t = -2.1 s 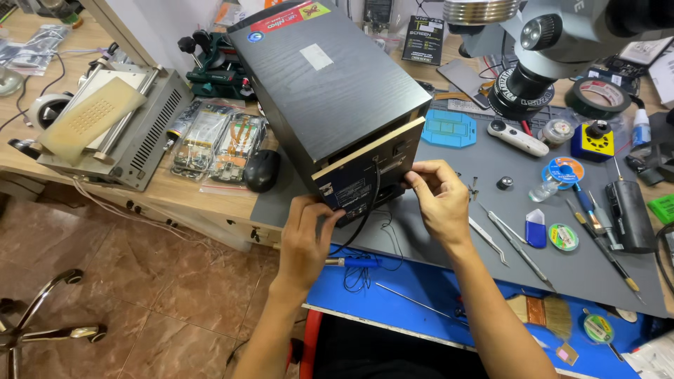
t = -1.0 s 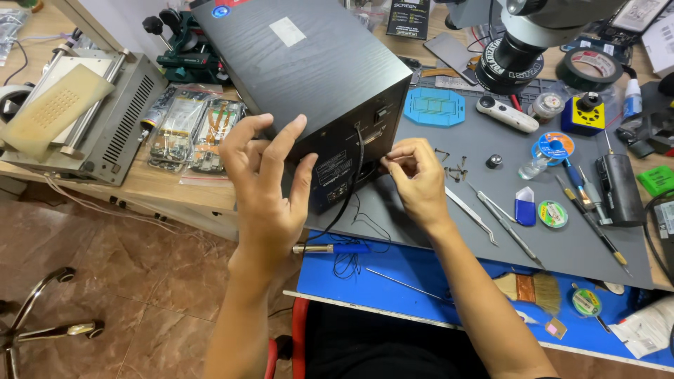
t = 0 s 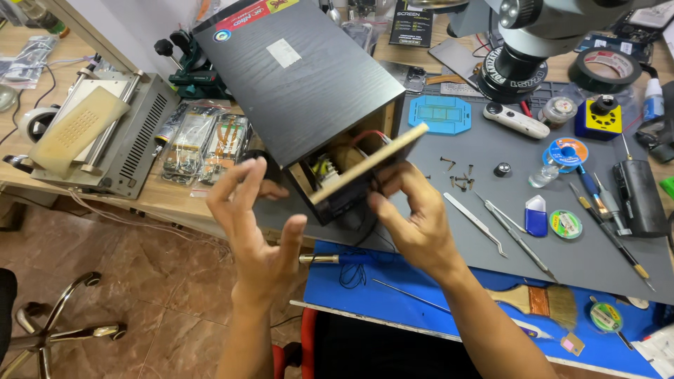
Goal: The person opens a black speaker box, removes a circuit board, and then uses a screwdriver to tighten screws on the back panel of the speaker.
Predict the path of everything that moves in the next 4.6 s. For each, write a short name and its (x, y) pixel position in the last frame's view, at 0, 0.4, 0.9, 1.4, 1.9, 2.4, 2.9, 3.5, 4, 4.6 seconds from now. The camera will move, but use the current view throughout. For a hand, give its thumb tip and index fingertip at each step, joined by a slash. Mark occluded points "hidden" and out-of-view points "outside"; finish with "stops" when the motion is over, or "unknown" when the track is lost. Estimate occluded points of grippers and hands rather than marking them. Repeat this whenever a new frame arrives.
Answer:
speaker back panel with circuit board and tube: (366, 177) (410, 247) (415, 260) (413, 265) (415, 269) (416, 271) (433, 250) (433, 255) (426, 263) (443, 240)
left hand: (299, 226)/(261, 170) (325, 240)/(320, 230) (339, 256)/(332, 237) (312, 251)/(351, 238) (340, 238)/(369, 224) (341, 224)/(365, 213) (352, 219)/(357, 193) (321, 237)/(326, 230) (331, 250)/(332, 232) (328, 256)/(311, 212)
right hand: (375, 203)/(387, 210) (443, 289)/(423, 264) (465, 238)/(409, 237) (453, 309)/(420, 247) (431, 330)/(435, 253) (438, 288)/(410, 231) (477, 209)/(419, 221) (457, 201)/(409, 202) (458, 233)/(415, 216) (463, 255)/(428, 224)

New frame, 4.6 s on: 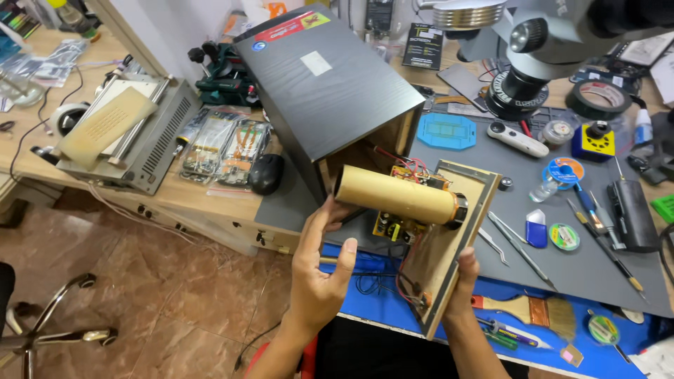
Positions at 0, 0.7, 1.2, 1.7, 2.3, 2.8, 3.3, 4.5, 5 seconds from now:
speaker back panel with circuit board and tube: (451, 242) (445, 242) (443, 283) (436, 286) (392, 286) (388, 287) (406, 249) (422, 207) (403, 202)
left hand: (347, 246)/(332, 204) (349, 239)/(330, 194) (360, 242)/(358, 213) (357, 251)/(356, 226) (330, 260)/(312, 226) (321, 259)/(319, 238) (325, 270)/(324, 246) (421, 165)/(423, 133) (327, 255)/(331, 244)
right hand: (470, 257)/(435, 229) (463, 253)/(452, 213) (487, 241)/(446, 219) (453, 224)/(423, 217) (449, 221)/(416, 220) (445, 216)/(402, 223) (434, 226)/(403, 231) (392, 264)/(469, 200) (374, 242)/(456, 184)

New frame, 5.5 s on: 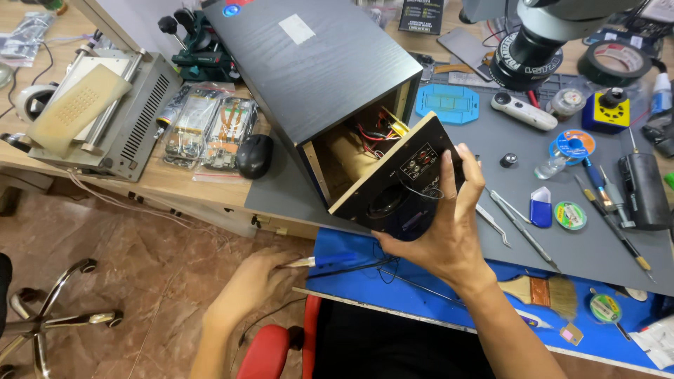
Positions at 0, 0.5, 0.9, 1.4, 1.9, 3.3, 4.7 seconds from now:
speaker back panel with circuit board and tube: (398, 181) (373, 162) (367, 153) (365, 151) (359, 153) (361, 150) (365, 158)
blue and silver desoldering pump: (318, 260) (209, 207) (225, 232) (297, 159) (290, 172) (326, 254) (295, 255)
left hand: (298, 277)/(301, 264) (236, 243)/(229, 223) (277, 218)/(257, 181) (319, 174)/(289, 122) (330, 175)/(288, 120) (333, 207)/(313, 181) (323, 193)/(314, 177)
right hand: (375, 236)/(451, 161) (333, 218)/(426, 150) (319, 197)/(409, 146) (372, 202)/(411, 140) (377, 185)/(388, 161) (382, 183)/(400, 167) (388, 169)/(404, 163)

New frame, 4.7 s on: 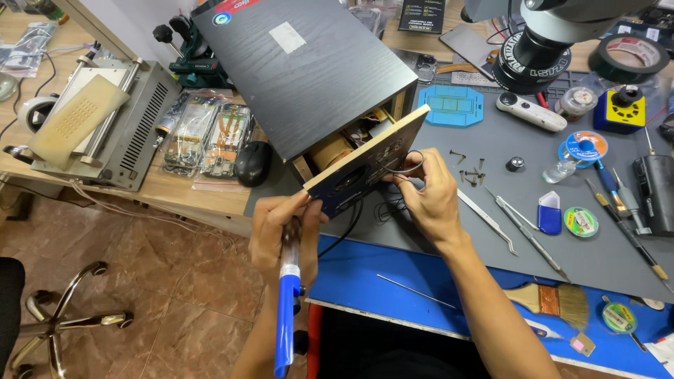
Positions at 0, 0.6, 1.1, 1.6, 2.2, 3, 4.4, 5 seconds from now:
speaker back panel with circuit board and tube: (363, 168) (358, 154) (355, 153) stops
blue and silver desoldering pump: (289, 279) (310, 243) (303, 232) (302, 234) (292, 241) (631, 220) (612, 222) (612, 222)
small dark screw: (435, 170) (435, 170) (435, 170) (435, 170) (435, 170) (435, 170) (434, 233) hidden
left hand: (319, 209)/(309, 194) (315, 179)/(279, 144) (311, 171)/(289, 146) (312, 173)/(285, 147) (304, 190)/(259, 147) (437, 252)/(443, 231) (438, 246)/(444, 225) (430, 239)/(431, 232)
right hand: (389, 177)/(405, 171) (384, 183)/(393, 177) (380, 188)/(394, 156) (371, 195)/(392, 169) (376, 204)/(405, 151) (613, 243)/(629, 223) (448, 240)/(442, 244) (530, 271)/(525, 262)

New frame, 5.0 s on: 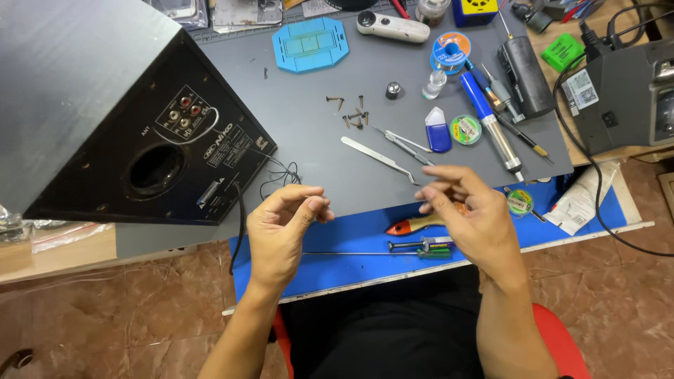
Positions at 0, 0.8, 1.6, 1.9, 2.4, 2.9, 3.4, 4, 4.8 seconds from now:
long green-handled screwdriver: (374, 254) (374, 254) (374, 254) (374, 254) (374, 254) (368, 251) (350, 226) (357, 217) (350, 196)
small dark screw: hidden hidden hidden hidden hidden hidden (283, 186) (296, 169) (279, 139)
left hand: (320, 204)/(319, 196) (338, 205)/(341, 195) (325, 191)/(330, 185) (317, 186)/(325, 180) (314, 216)/(319, 204) (279, 222)/(283, 208) (273, 202)/(297, 196) (289, 184)/(302, 180) (282, 161)/(298, 147)
right hand: (424, 198)/(418, 190) (414, 220)/(408, 216) (449, 144)/(446, 132) (447, 162)/(441, 151) (446, 180)/(441, 170) (365, 259)/(372, 256) (373, 240)/(371, 233) (375, 235)/(369, 228) (362, 217)/(352, 204)

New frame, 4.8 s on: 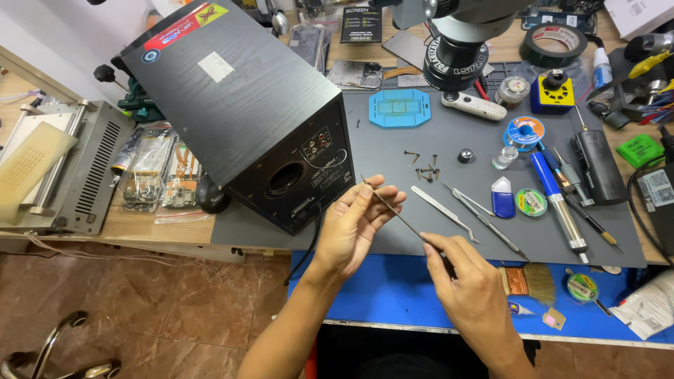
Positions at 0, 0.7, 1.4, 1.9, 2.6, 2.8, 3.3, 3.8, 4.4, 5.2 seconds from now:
long green-handled screwdriver: (421, 236) (413, 210) (435, 229) (430, 238) (429, 229) (430, 227) (498, 247) (464, 241) (436, 246) (427, 248)
small dark screw: (363, 179) (349, 159) (350, 156) (349, 157) (348, 155) (349, 156) hidden hidden hidden hidden
small dark screw: (410, 153) (410, 153) (410, 153) (410, 153) (401, 165) (399, 169) (391, 180) (371, 176) (350, 183) (346, 184)
left hand: (370, 195)/(384, 188) (360, 176)/(377, 163) (374, 180)/(383, 175) (370, 182)/(380, 178) (388, 178)/(405, 160) (386, 175)/(400, 165) (388, 186)/(396, 181) (370, 186)/(376, 180) (351, 194)/(357, 188) (346, 192)/(353, 185)
right hand: (429, 257)/(422, 243) (420, 229)/(413, 210) (515, 296)/(505, 273) (476, 314)/(494, 276) (472, 284)/(481, 260) (473, 277)/(482, 274) (550, 284)/(550, 283) (527, 287)/(528, 284) (477, 291)/(488, 273) (468, 299)/(476, 277)

